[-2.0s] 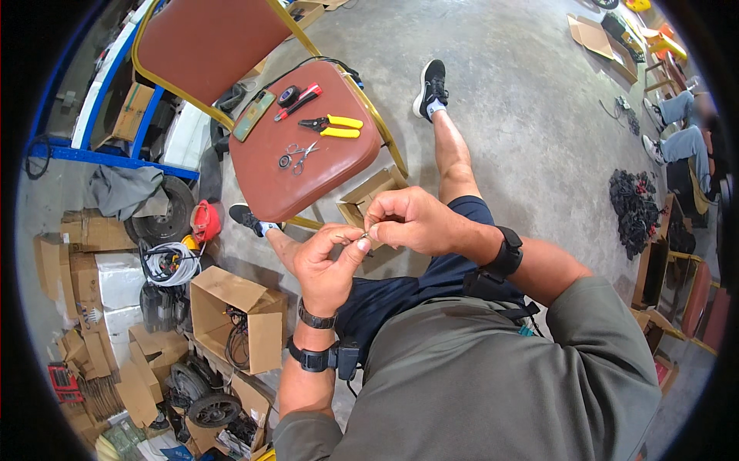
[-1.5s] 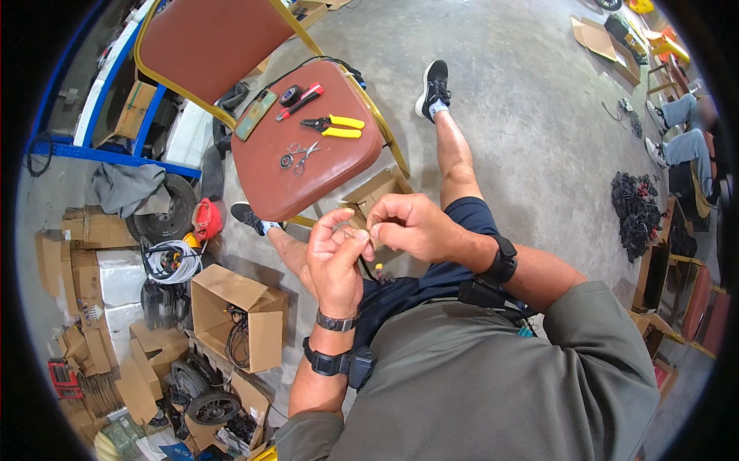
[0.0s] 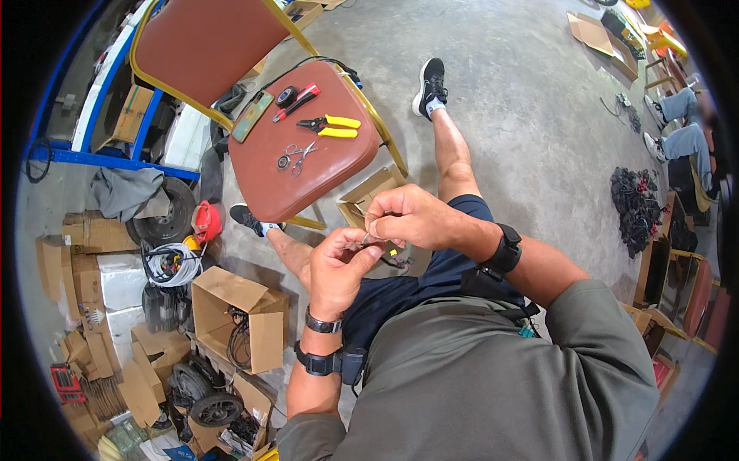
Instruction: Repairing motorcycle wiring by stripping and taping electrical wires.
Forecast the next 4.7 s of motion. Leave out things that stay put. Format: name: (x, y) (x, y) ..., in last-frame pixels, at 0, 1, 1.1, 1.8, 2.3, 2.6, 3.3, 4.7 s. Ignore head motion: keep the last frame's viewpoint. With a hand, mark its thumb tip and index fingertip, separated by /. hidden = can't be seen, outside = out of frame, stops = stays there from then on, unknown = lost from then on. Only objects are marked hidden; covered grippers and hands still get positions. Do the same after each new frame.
black wiring harness with connectors: (369, 239) (357, 225) (358, 224) (356, 224) (354, 230) (355, 231) (353, 232) (348, 216)
left hand: (376, 249)/(374, 239) (355, 238)/(345, 222) (356, 238)/(345, 221) (353, 240)/(347, 223) (355, 238)/(348, 227) (357, 239)/(349, 227) (345, 233)/(347, 235) (346, 226)/(346, 221)
right hand: (375, 230)/(373, 234) (364, 235)/(356, 228) (364, 236)/(356, 228) (369, 244)/(363, 241) (362, 215)/(368, 231) (364, 219)/(369, 234) (362, 233)/(362, 228) (353, 213)/(355, 223)

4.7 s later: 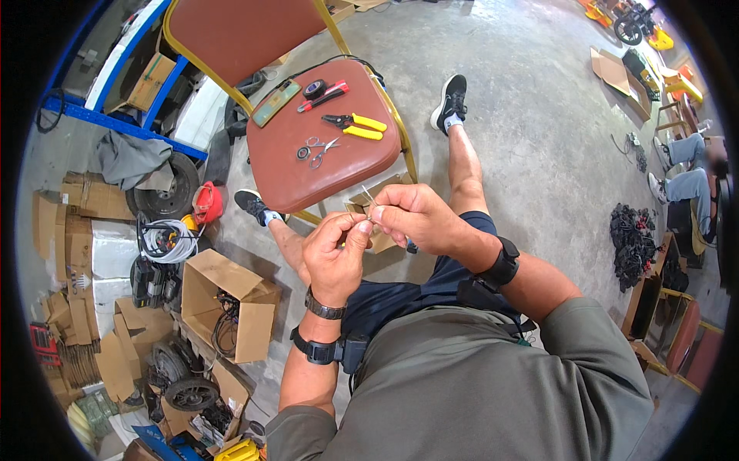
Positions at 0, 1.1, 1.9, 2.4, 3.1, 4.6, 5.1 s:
right hand: (375, 213)/(374, 223) (381, 240)/(377, 233) (379, 239)/(375, 238) (386, 237)/(381, 231) (381, 241)/(379, 235) (377, 218)/(377, 221) (373, 142)/(368, 122)

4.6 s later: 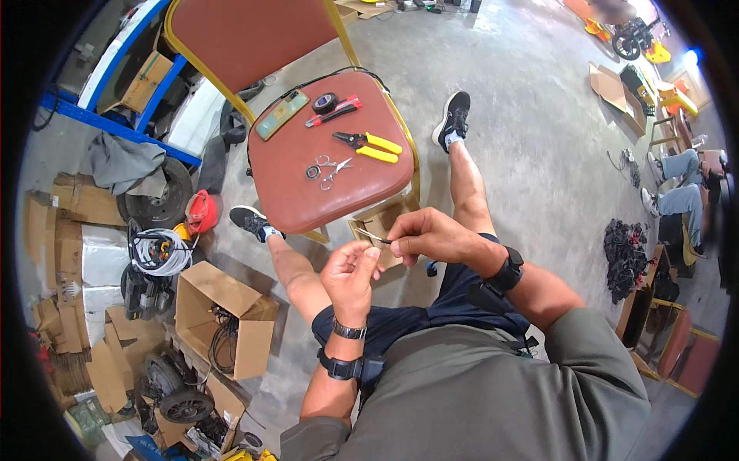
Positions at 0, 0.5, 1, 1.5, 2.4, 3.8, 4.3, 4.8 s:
yellow-handled wire stripper: (363, 143) (363, 144) (416, 225) (445, 274) (456, 267) (447, 253) (439, 266) (442, 264)
black wiring harness with connectors: (382, 242) (377, 255) (372, 251) (389, 259) (397, 253) (387, 254) (387, 245) (388, 247)
left hand: (371, 251)/(370, 248) (381, 249)/(384, 247) (356, 248)/(363, 245) (370, 252)/(382, 250) (383, 249)/(393, 247) (376, 243)/(387, 245) (380, 237)/(385, 238) (381, 239)/(383, 235)
right hand: (394, 247)/(392, 249) (383, 163)/(378, 141) (429, 238)/(414, 236) (455, 280)/(437, 282) (466, 274)/(450, 277) (462, 256)/(459, 245) (446, 282)/(435, 270) (445, 283)/(437, 270)

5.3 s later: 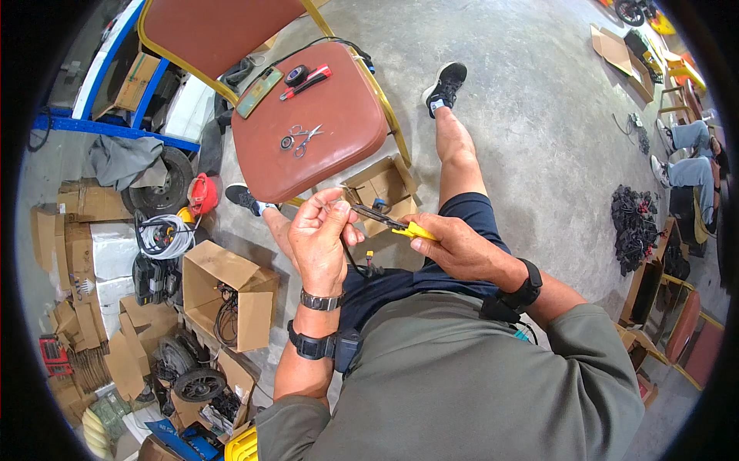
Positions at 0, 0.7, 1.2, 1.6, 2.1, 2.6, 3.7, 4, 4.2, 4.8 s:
yellow-handled wire stripper: (403, 227) (403, 223) (406, 222) (411, 242) (426, 253) (430, 256) (406, 237) stops
black wiring harness with connectors: (351, 211) (350, 217) (351, 213) (358, 225) (369, 240) (381, 238) (360, 210) stops
left hand: (341, 203)/(340, 190) (338, 210)/(336, 195) (339, 208)/(336, 193) (353, 216)/(351, 194) (369, 240)/(369, 209) (381, 245)/(388, 218) (345, 208)/(335, 187) stops
right hand: (417, 246)/(403, 225) (419, 236)/(403, 213) (421, 234)/(403, 213) (426, 250)/(416, 252) (440, 251)/(433, 260) (440, 254)/(439, 267) (419, 252)/(414, 247) (415, 250)/(412, 246) (414, 252)/(410, 247) (414, 252)/(408, 251)

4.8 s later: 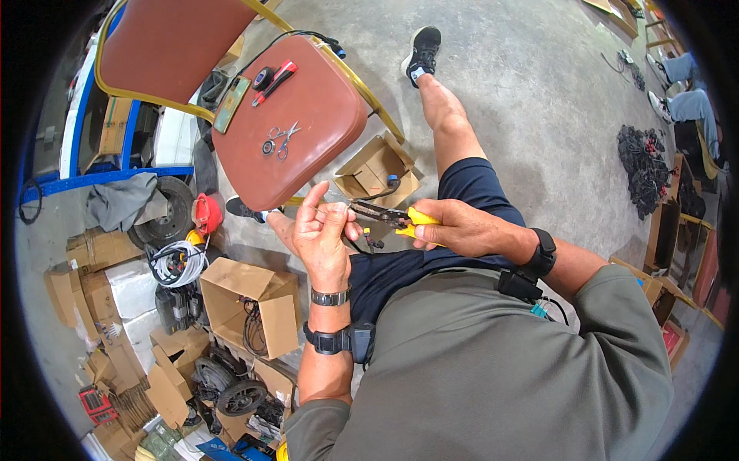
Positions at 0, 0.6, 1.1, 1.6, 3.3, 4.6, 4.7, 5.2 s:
yellow-handled wire stripper: (404, 221) (402, 216) (411, 220) (369, 185) (343, 185) (345, 194) stops
black wiring harness with connectors: (352, 203) (351, 204) (352, 205) (360, 214) (339, 225) (349, 236) (351, 235) (354, 231)
left hand: (340, 205)/(325, 183) (335, 205)/(322, 186) (336, 206)/(323, 188) (347, 220)/(334, 187) (340, 233)/(333, 224) (343, 243)/(343, 240) (346, 238)/(347, 236) (350, 235)/(346, 232)
right hand: (416, 234)/(411, 233) (416, 234)/(405, 216) (427, 235)/(421, 228) (382, 219)/(365, 182) (352, 226)/(344, 199) (358, 233)/(352, 212) stops

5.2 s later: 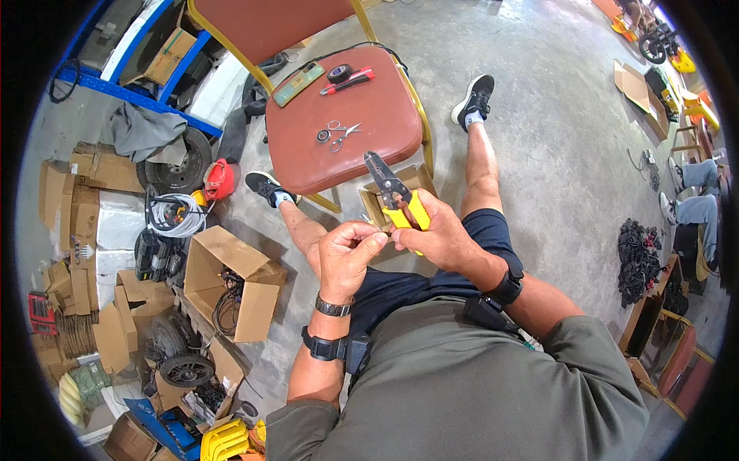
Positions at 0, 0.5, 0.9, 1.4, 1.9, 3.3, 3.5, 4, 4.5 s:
yellow-handled wire stripper: (396, 198) (401, 189) (409, 181) (409, 181) (406, 184) (448, 225) stops
black wiring harness with connectors: (388, 235) (388, 223) (391, 214) (393, 215) (392, 217) (392, 221) stops
left hand: (382, 238)/(379, 234) (385, 230)/(381, 223) (381, 228)/(374, 217) (382, 226)/(377, 216) (379, 227)/(376, 217) (387, 224)/(386, 214) stops
right hand: (396, 234)/(397, 215) (401, 224)/(401, 204) (403, 214)/(405, 192) (406, 215)/(405, 193) (404, 214)/(401, 194) (475, 239)/(471, 228) (474, 236)/(473, 228) stops

